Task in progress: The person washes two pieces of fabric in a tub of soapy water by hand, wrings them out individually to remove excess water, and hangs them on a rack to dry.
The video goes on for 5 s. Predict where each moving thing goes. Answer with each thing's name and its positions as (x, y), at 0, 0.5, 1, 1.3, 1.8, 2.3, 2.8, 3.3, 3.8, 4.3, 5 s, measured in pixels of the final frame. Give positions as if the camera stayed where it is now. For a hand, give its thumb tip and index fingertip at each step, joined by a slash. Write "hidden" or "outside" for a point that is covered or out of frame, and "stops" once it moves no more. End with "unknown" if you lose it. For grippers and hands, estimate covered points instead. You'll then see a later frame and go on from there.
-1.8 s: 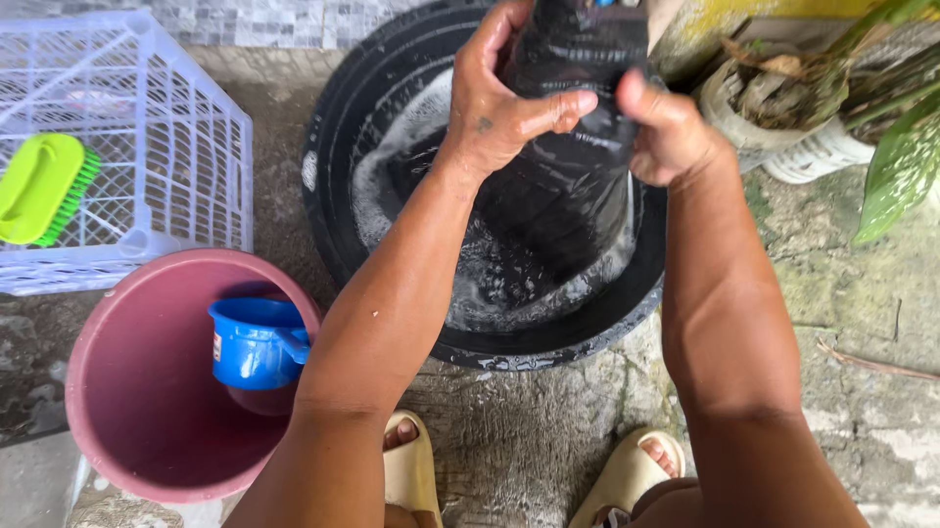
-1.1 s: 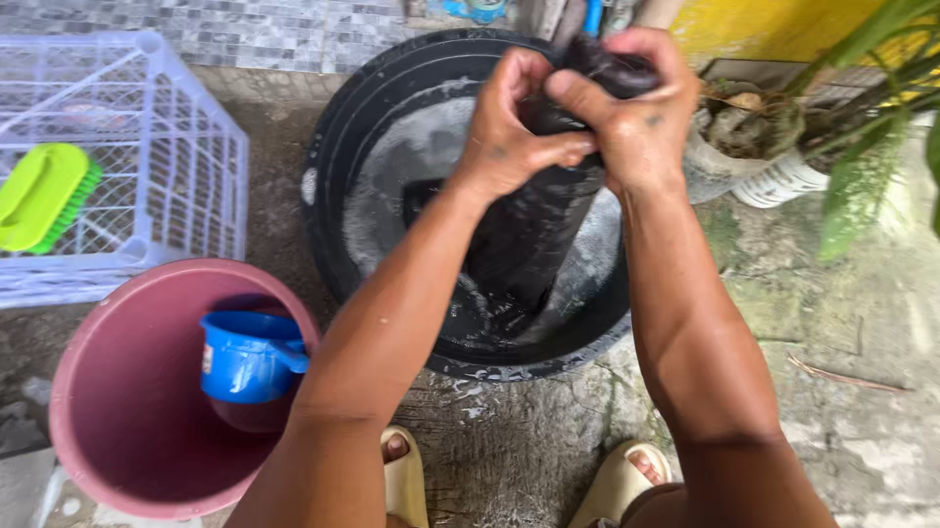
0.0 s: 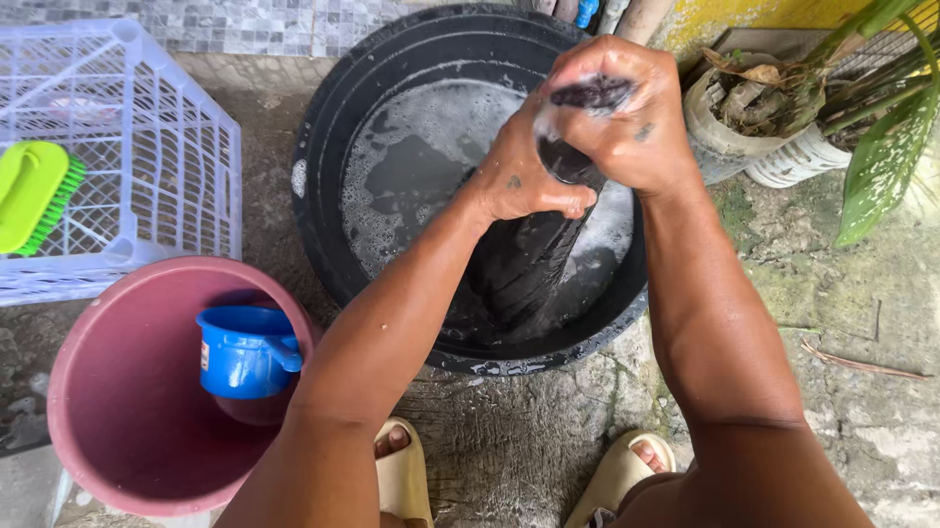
black padded fabric with beige lining: (540, 227) (566, 140) (572, 171) (571, 180) (569, 73) (567, 63) (566, 95) (565, 115) (565, 95) (548, 93) (560, 134)
left hand: (589, 191)/(572, 70) (594, 181)/(511, 63) (564, 223)/(580, 161) (557, 230)/(577, 170) (615, 114)/outside (592, 164)/(472, 73) (567, 181)/(560, 98) (554, 204)/(571, 171) (602, 138)/(567, 50) (567, 199)/(491, 77) (572, 196)/(555, 102)
right hand: (563, 115)/(563, 90) (604, 43)/(622, 40) (574, 96)/(598, 77) (567, 104)/(588, 85) (513, 163)/(528, 87) (564, 58)/(618, 7) (579, 121)/(586, 33) (578, 139)/(575, 44) (520, 186)/(550, 91) (566, 43)/(604, 11) (569, 93)/(575, 56)

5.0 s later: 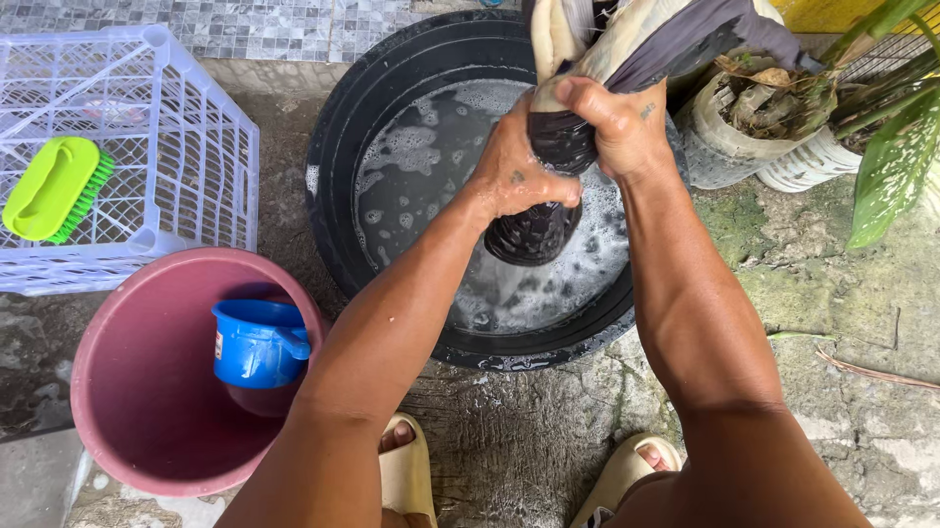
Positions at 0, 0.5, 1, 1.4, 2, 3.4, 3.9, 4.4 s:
black padded fabric with beige lining: (561, 132) (552, 124) (621, 79) (721, 88) (718, 104) (685, 112) (666, 105) (625, 63)
left hand: (574, 192)/(558, 101) (568, 174)/(560, 93) (603, 145)/outside (597, 165)/(502, 37) (578, 172)/(580, 79) (567, 184)/(569, 143) (567, 189)/(541, 130) (543, 165)/(533, 53)
right hand: (569, 90)/(576, 56) (555, 100)/(570, 37) (528, 200)/(522, 162) (566, 61)/(595, 24) (548, 107)/(564, 71) (529, 115)/(549, 100) (523, 110)/(540, 93) outside/(584, 31)

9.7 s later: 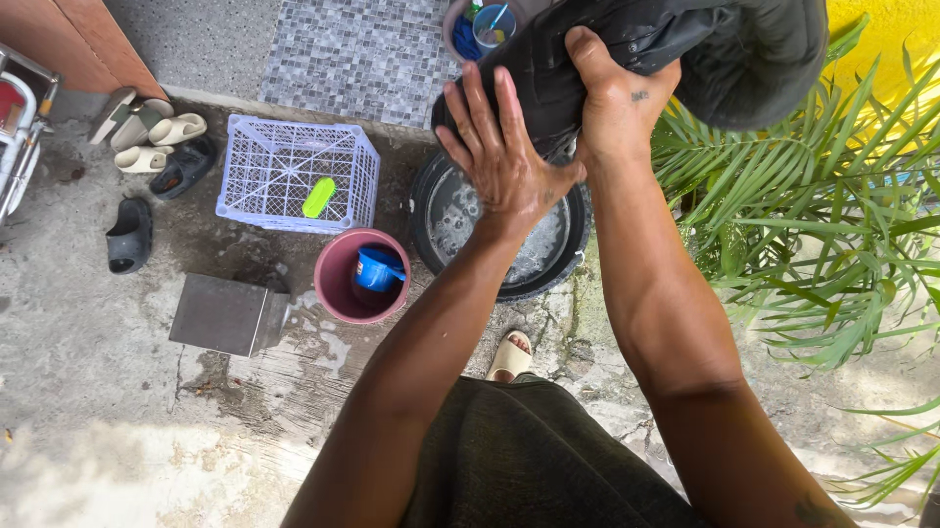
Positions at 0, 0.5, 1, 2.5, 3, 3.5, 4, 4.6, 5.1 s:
black padded fabric with beige lining: (639, 41) (605, 76) (593, 54) (591, 94) (610, 162) (562, 125) (574, 111) (443, 173) (80, 421)
left hand: (596, 152)/(500, 70) (594, 141)/(592, 10) (572, 113)/(591, 45) (530, 61)/(560, 48) (595, 189)/(592, 73) (596, 156)/(558, 85) (618, 148)/(574, 69) (471, 164)/(439, 137) (10, 437)/outside
right hand: (576, 36)/(614, 7) (624, 49)/(643, 10) (619, 132)/outside (583, 185)/(553, 130) (587, 135)/(592, 170) (556, 95)/(578, 42) (591, 59)/(593, 26) (422, 137)/(414, 20) outside

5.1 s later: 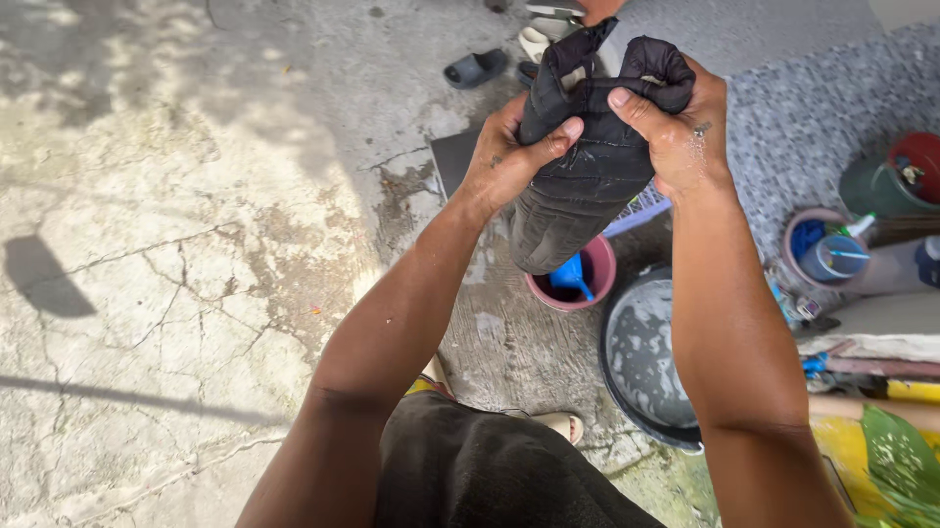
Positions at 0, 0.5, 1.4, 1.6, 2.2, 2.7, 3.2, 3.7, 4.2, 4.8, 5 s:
black padded fabric with beige lining: (587, 161) (170, 44) outside outside outside outside outside outside outside outside outside
left hand: (582, 127)/(576, 106) outside outside outside outside outside outside outside outside outside outside
right hand: (613, 95)/(633, 87) outside outside outside outside outside outside outside outside outside outside

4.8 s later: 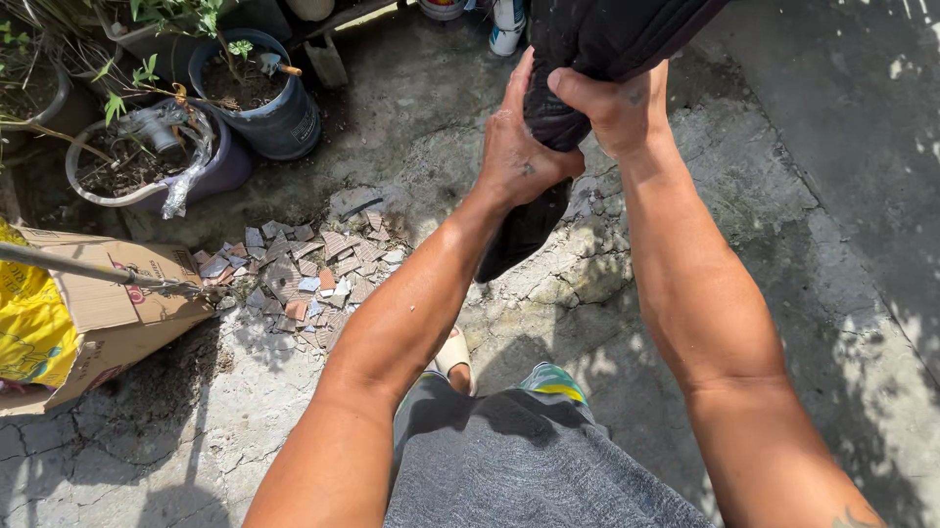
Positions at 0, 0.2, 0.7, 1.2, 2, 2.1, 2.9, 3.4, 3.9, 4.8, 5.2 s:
black padded fabric with beige lining: (566, 103) (557, 71) (551, 33) (534, 59) (537, 20) (537, 18) outside outside outside (658, 2) (705, 4)
left hand: (573, 155)/(530, 41) (573, 124)/(564, 39) (560, 82)/(577, 21) (583, 13)/outside (550, 76)/(551, 16) (550, 73)/(558, 26) (603, 22)/outside (553, 73)/outside (589, 71)/outside (636, 108)/outside (725, 8)/outside
right hand: (557, 83)/(573, 31) (556, 43)/outside outside outside outside outside (552, 80)/(534, 39) outside outside outside outside

